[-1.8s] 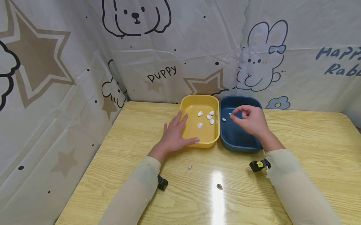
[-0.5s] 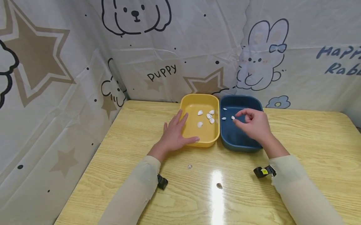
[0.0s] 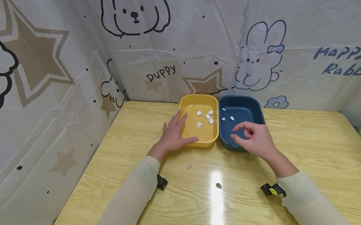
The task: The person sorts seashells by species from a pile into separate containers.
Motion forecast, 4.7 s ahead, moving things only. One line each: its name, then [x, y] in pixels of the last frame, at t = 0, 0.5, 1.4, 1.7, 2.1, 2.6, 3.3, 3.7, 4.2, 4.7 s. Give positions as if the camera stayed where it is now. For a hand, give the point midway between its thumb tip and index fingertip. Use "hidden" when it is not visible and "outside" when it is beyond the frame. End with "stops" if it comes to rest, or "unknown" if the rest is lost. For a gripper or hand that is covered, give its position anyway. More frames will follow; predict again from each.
small white and brown seashell: [219, 186] [219, 186] [219, 186] [219, 186] [218, 184] [218, 182] [219, 184] [221, 179] [226, 163] [232, 138]
right hand: [231, 134] [227, 154] [219, 179] [218, 183] [217, 183] [217, 182] [217, 182] [220, 178] [226, 162] [233, 139]

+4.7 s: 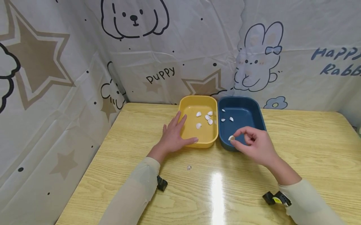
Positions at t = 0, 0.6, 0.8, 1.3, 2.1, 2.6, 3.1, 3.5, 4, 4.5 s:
small white and brown seashell: [231, 138] [235, 115] [235, 111] [234, 110] [222, 113] stops
right hand: [232, 140] [235, 115] [234, 111] [233, 110] [233, 110] [228, 118] [208, 140] [197, 155] [189, 163] [188, 164]

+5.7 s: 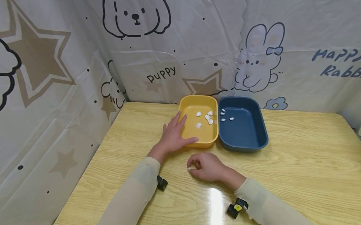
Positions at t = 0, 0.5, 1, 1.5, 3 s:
small pale seashell: [189, 169] [189, 168] [195, 165] [212, 145] [232, 112]
right hand: [188, 168] [189, 167] [194, 165] [211, 146] [231, 111]

